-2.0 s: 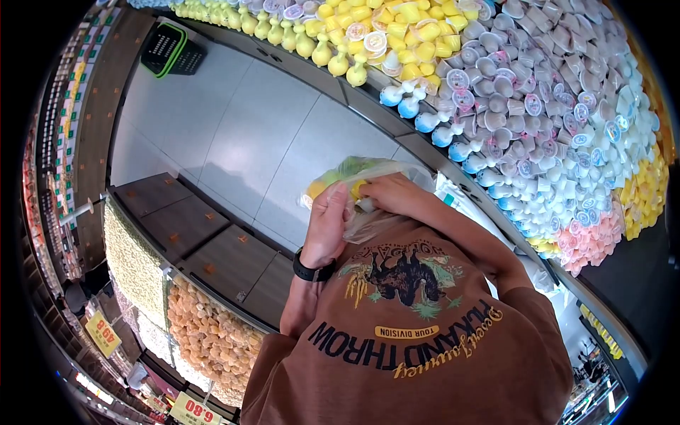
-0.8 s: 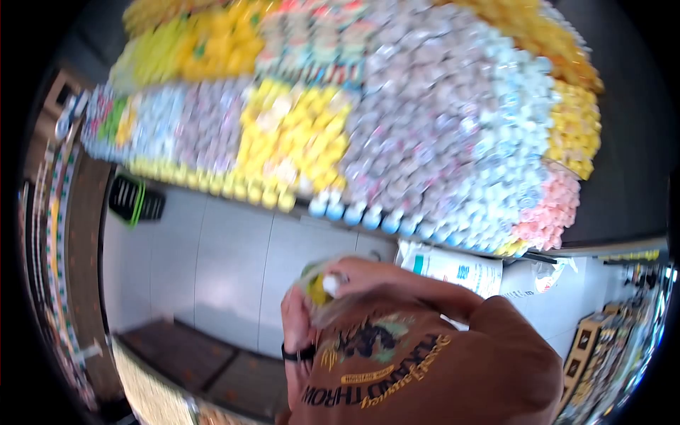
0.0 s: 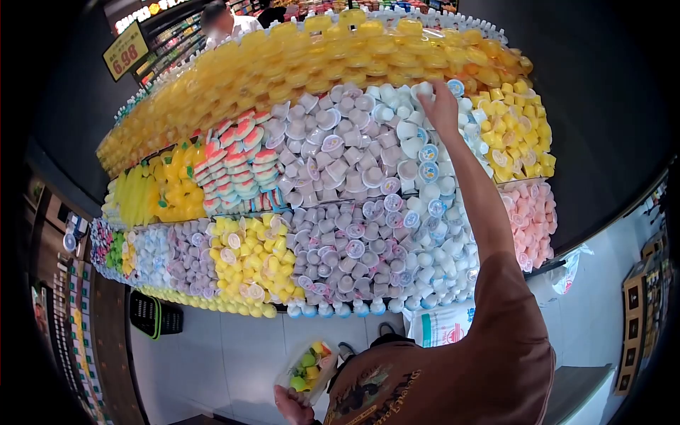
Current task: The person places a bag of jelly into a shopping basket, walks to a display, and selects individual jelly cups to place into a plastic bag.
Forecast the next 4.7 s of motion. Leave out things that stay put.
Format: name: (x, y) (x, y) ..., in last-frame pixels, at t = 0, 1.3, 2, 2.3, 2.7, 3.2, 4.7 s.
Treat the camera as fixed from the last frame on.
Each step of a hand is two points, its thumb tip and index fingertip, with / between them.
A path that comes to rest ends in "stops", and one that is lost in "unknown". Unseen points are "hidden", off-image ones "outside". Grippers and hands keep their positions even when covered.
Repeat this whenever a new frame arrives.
clear plastic bag of jellies: (309, 371) (322, 382) (264, 403) (249, 401) (238, 384) (216, 366) (198, 367)
watermelon-slice jelly pack: hidden hidden hidden hidden (220, 371) (218, 138) hidden
pink jelly cup: hidden hidden hidden hidden (247, 376) (227, 360) hidden
left hand: (278, 385)/(292, 392) (295, 391)/(305, 397) (251, 400)/(258, 407) (236, 399)/(242, 405) (214, 394)/(222, 399) (194, 379)/(201, 387) (189, 369)/(194, 368)
right hand: (420, 98)/(429, 86) (343, 368)/(346, 362) (285, 395)/(288, 390) (287, 388)/(287, 382) (225, 366)/(222, 361) (228, 153)/(218, 144) (228, 364)/(230, 361)

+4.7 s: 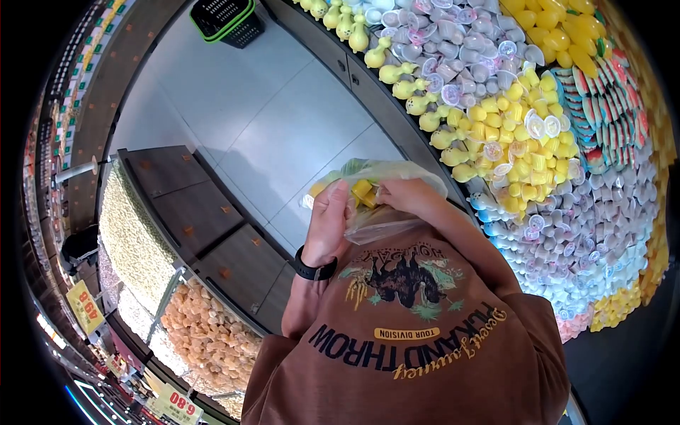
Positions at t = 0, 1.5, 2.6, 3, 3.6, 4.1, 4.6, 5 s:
clear plastic bag of jellies: (372, 197) (384, 196) (451, 280) (479, 307) (478, 313) (481, 315) (432, 310) (381, 300)
pink jelly cup: hidden (384, 189) (527, 315) (563, 344) (573, 339) hidden hidden hidden
left hand: (342, 183)/(356, 189) (344, 178)/(359, 186) (444, 260)/(439, 272) (466, 306)/(460, 321) (470, 315)/(460, 328) (459, 320)/(459, 327) (412, 302)/(419, 306) (361, 293)/(370, 297)
right hand: (384, 198)/(384, 191) (395, 180)/(391, 180) (533, 318)/(532, 314) (565, 347)/(563, 344) (575, 340)/(577, 338) (534, 328)/(536, 325) (449, 301)/(445, 296) (386, 275)/(380, 268)

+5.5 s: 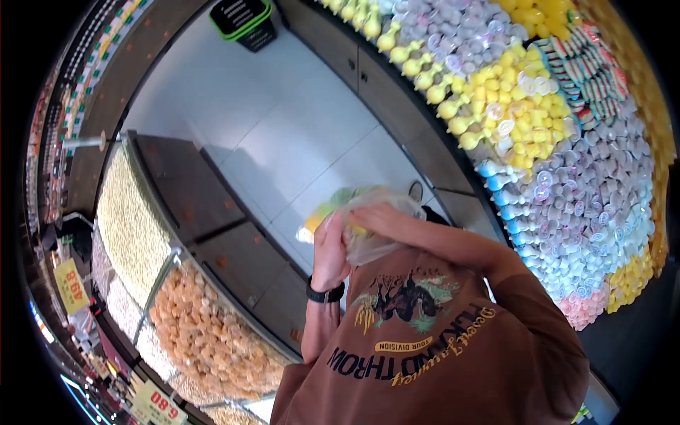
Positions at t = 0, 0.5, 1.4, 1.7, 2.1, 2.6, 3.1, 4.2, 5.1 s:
clear plastic bag of jellies: (361, 219) (376, 212) (325, 190) (299, 147) (247, 75) (206, 42) (206, 15) outside outside
large yellow jelly cup: hidden (373, 213) (341, 180) (317, 145) (280, 61) (234, 27) outside outside outside
left hand: (337, 213)/(347, 224) (346, 200)/(356, 212) (290, 181)/(299, 194) (263, 147)/(272, 158) (216, 90)/(223, 97) (188, 52)/(191, 53) (187, 21)/(188, 22) outside outside
right hand: (360, 224)/(352, 216) (383, 223)/(372, 202) (344, 185)/(333, 179) (314, 141)/(307, 138) (273, 52)/(267, 43) (220, 16)/(221, 21) outside outside outside

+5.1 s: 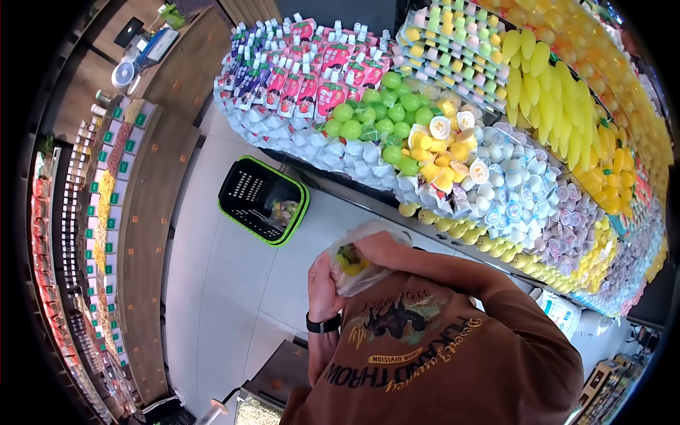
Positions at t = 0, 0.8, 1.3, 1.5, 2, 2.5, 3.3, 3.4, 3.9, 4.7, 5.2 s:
clear plastic bag of jellies: (361, 258) (363, 254) (361, 258) (361, 260) (366, 262) (370, 261) (398, 249) (401, 248) (401, 249) (374, 261) (368, 264)
large yellow jelly cup: (358, 256) (418, 136) hidden hidden hidden hidden hidden hidden hidden hidden hidden
purple jelly cup: hidden hidden (356, 243) hidden hidden hidden (556, 215) (581, 214) hidden hidden hidden
left hand: (323, 255)/(338, 253) (320, 255)/(333, 255) (321, 255)/(330, 265) (324, 255)/(334, 265) (331, 257)/(342, 263) (333, 254)/(346, 257) (352, 244)/(353, 259) (355, 244)/(356, 259) (359, 244)/(361, 259) (344, 256)/(354, 261) (347, 258)/(356, 265)
right hand: (358, 249)/(356, 243) (424, 143)/(419, 133) (382, 239)/(374, 236) (372, 254)/(366, 251) (365, 253)/(358, 249) (374, 255)/(362, 246) (550, 216)/(559, 211) (574, 213)/(582, 212) (587, 212)/(592, 212) (385, 251)/(376, 248) (379, 251)/(364, 247)

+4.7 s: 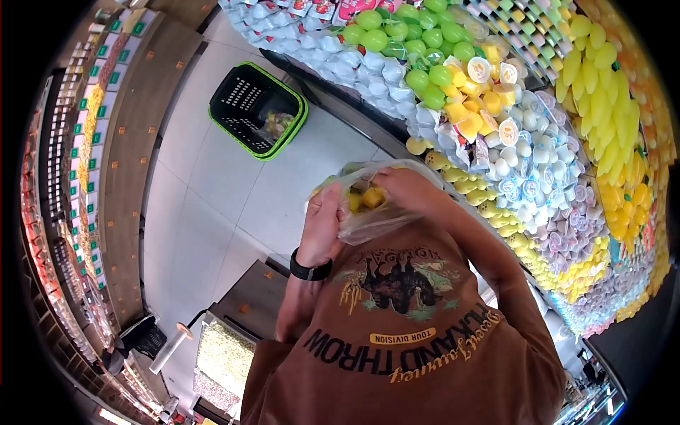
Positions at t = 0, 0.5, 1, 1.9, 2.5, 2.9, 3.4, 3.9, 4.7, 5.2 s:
clear plastic bag of jellies: (370, 199) (361, 201) (366, 196) (407, 205) (442, 236) (457, 257) (469, 264) (479, 275) (458, 275) (433, 260)
small yellow jelly cup: hidden hidden (374, 185) (423, 204) (560, 264) (602, 275) hidden hidden hidden hidden
round green jelly: hidden hidden hidden hidden hidden hidden hidden (468, 270) (428, 256) (469, 194)
left hand: (334, 185)/(345, 194) (337, 188)/(347, 199) (338, 182)/(352, 185) (379, 182)/(376, 197) (414, 209)/(406, 222) (432, 246)/(424, 259) (437, 257)/(441, 265) (458, 261)/(462, 268) (433, 257)/(443, 258) (404, 245)/(415, 254)
right hand: (383, 189)/(373, 183) (377, 187)/(360, 179) (383, 186)/(368, 172) (430, 208)/(423, 197) (561, 269)/(561, 267) (602, 271)/(603, 275) (593, 271)/(596, 272) (487, 281)/(485, 273) (437, 256)/(432, 249) (488, 199)/(483, 203)

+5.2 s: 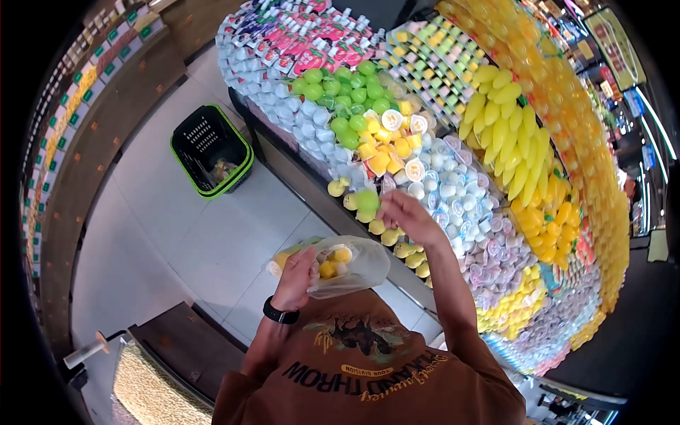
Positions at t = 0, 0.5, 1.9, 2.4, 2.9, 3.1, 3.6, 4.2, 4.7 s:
clear plastic bag of jellies: (338, 266) (307, 250) (355, 273) (364, 274) (359, 265) (363, 262) (351, 268) (358, 270) (365, 275)
round green jelly: (367, 201) (351, 97) hidden hidden hidden hidden hidden hidden hidden
large yellow jelly cup: hidden hidden hidden (360, 278) (372, 261) (419, 206) (433, 146) (438, 154) (438, 154)
left hand: (311, 249)/(320, 258) (283, 240)/(293, 247) (340, 258)/(349, 261) (340, 257)/(350, 261) (338, 248)/(347, 254) (332, 249)/(342, 254) (321, 253)/(330, 262) (333, 254)/(345, 258) (342, 257)/(351, 265)
right hand: (384, 204)/(381, 210) (349, 99)/(356, 93) (350, 263)/(342, 257) (357, 264)/(347, 257) (374, 271)/(371, 252) (415, 221)/(423, 207) (440, 158)/(442, 152) (392, 264)/(386, 258) (362, 272)/(357, 268)

